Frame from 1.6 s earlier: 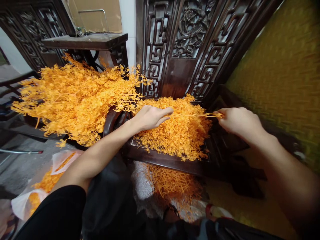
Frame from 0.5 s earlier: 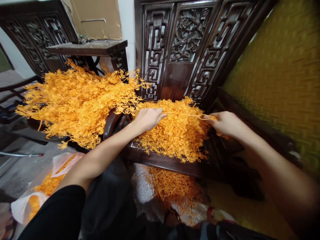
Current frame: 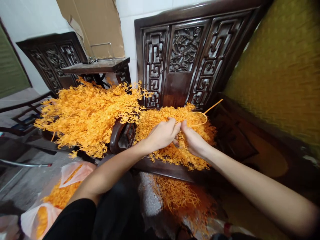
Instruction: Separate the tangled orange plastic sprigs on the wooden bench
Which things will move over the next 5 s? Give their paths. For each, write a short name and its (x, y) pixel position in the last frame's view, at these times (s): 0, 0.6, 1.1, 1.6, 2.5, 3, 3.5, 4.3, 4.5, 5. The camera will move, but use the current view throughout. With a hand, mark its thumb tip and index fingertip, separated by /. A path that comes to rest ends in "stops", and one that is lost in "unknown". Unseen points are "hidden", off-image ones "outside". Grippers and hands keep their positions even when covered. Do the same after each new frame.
orange plastic sprig: (193, 123) (188, 126) (178, 147) (200, 161) (184, 124) (171, 134) (172, 135) (180, 132) (182, 136) (177, 140)
left hand: (181, 125)/(179, 127) (182, 128)/(176, 117) (175, 121)/(175, 131) (185, 149)/(193, 149) (170, 125)/(171, 135) (170, 135)/(174, 145) (167, 133)/(169, 143) (171, 136)/(173, 146) (172, 136)/(174, 146) (171, 138)/(168, 149)
right hand: (181, 119)/(166, 128) (178, 127)/(172, 136) (166, 145)/(166, 150) (181, 150)/(185, 155) (188, 124)/(196, 105) (171, 129)/(175, 131) (195, 108)/(197, 113) (182, 112)/(185, 112) (182, 107)/(173, 118) (206, 99)/(215, 112)

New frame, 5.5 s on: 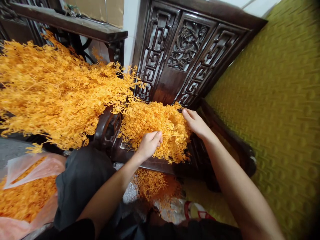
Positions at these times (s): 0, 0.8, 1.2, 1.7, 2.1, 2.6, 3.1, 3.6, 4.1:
orange plastic sprig: (171, 130) (168, 134) (167, 131) (161, 126) (164, 130) (166, 130) (164, 132) (167, 140) (169, 131)
left hand: (163, 132)/(161, 143) (161, 139)/(158, 149) (157, 132)/(156, 142) (156, 130)/(158, 139) (160, 130)/(159, 140) (158, 130)/(157, 141) (159, 139)/(158, 142) (161, 145)/(158, 154) (160, 133)/(158, 143)
right hand: (183, 111)/(177, 113) (189, 109)/(193, 116) (185, 115)/(183, 112) (153, 120)/(154, 124) (157, 124)/(169, 129) (177, 115)/(178, 114) (160, 134)/(155, 120) (182, 110)/(186, 120) (168, 112)/(167, 110)

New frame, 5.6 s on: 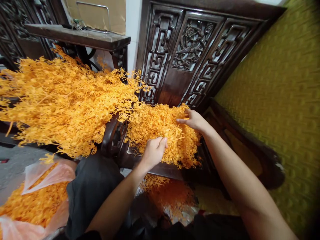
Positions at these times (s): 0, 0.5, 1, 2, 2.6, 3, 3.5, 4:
left hand: (166, 137)/(166, 148) (166, 139)/(164, 148) (169, 145)/(168, 154) (164, 143)/(159, 156) (161, 139)/(160, 147) (160, 139)/(157, 148) (163, 140)/(162, 147) (167, 147)/(163, 152)
right hand: (176, 116)/(182, 110) (171, 114)/(175, 119) (173, 120)/(172, 124) (179, 116)/(184, 121) (172, 121)/(180, 130) (187, 114)/(188, 117) (177, 113)/(177, 108) (168, 146)/(168, 142)

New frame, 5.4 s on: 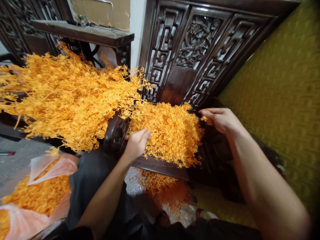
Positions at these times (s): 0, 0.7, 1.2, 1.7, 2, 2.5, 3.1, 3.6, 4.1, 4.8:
orange plastic sprig: (158, 132) (170, 136) (170, 133) (176, 136) (173, 134) (175, 137) (168, 134) (171, 134) (177, 142) (169, 133)
left hand: (152, 132)/(151, 142) (162, 133)/(160, 145) (162, 133)/(159, 144) (170, 141)/(168, 152) (166, 138)/(164, 149) (167, 142)/(166, 153) (160, 136)/(162, 150) (162, 139)/(163, 151) (167, 145)/(163, 159) (158, 132)/(158, 145)
right hand: (195, 115)/(194, 116) (175, 124)/(175, 114) (166, 126)/(169, 127) (181, 119)/(183, 117) (183, 122)/(183, 116) (172, 140)/(168, 131) (169, 143)/(168, 140) (175, 142)/(171, 131) (185, 118)/(187, 117) (189, 118)/(190, 112)

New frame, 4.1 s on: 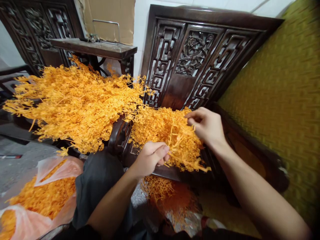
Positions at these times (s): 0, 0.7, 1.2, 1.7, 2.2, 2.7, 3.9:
orange plastic sprig: (178, 143) (169, 134) (170, 137) (180, 139) (185, 141) (164, 135) (178, 157)
left hand: (168, 145)/(164, 159) (159, 134)/(159, 146) (162, 136)/(162, 148) (171, 148)/(165, 157) (174, 150)/(168, 158) (160, 134)/(162, 144) (175, 165)/(166, 172)
right hand: (185, 122)/(186, 120) (189, 121)/(189, 116) (185, 123)/(184, 120) (182, 123)/(185, 121) (186, 117)/(187, 115) (177, 126)/(178, 116) (173, 133)/(171, 123)

